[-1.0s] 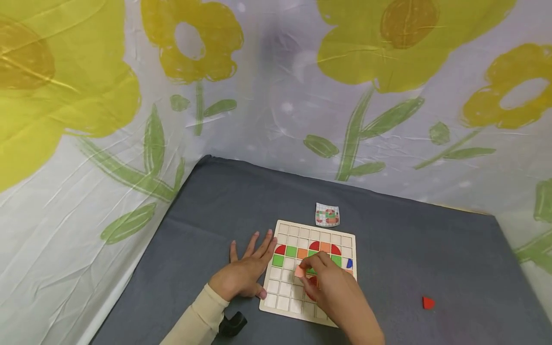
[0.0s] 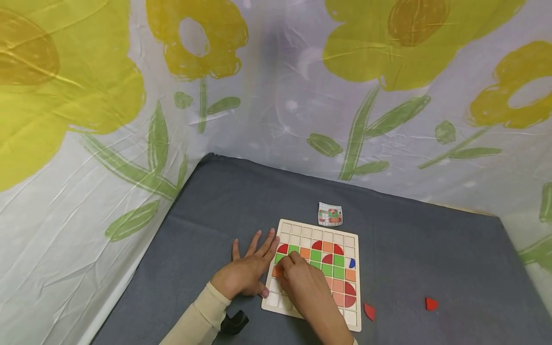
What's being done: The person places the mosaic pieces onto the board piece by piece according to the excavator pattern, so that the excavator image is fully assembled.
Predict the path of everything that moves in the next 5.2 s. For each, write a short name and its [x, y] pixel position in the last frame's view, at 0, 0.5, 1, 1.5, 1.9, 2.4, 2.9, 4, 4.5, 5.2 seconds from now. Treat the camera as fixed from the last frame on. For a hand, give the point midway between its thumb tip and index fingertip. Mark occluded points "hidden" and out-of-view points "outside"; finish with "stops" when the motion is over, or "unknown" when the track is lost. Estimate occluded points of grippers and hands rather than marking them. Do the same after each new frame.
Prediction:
red quarter-circle mosaic tile: [369, 310] [369, 310] [369, 310] [369, 310] [369, 310] [369, 309] [369, 307] [326, 285] [285, 283] [276, 284]
right hand: [274, 270] [273, 270] [303, 270] [350, 286] [358, 304] [357, 312] [358, 311] [318, 285] [278, 283] [270, 285]

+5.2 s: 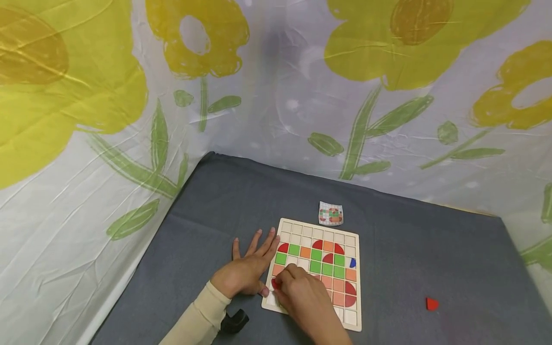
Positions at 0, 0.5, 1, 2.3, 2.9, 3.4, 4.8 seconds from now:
red quarter-circle mosaic tile: [432, 304] [432, 304] [432, 304] [430, 302] [429, 301] [401, 289] [289, 285]
right hand: [270, 284] [269, 283] [268, 281] [422, 299] [418, 300] [391, 288] [280, 286]

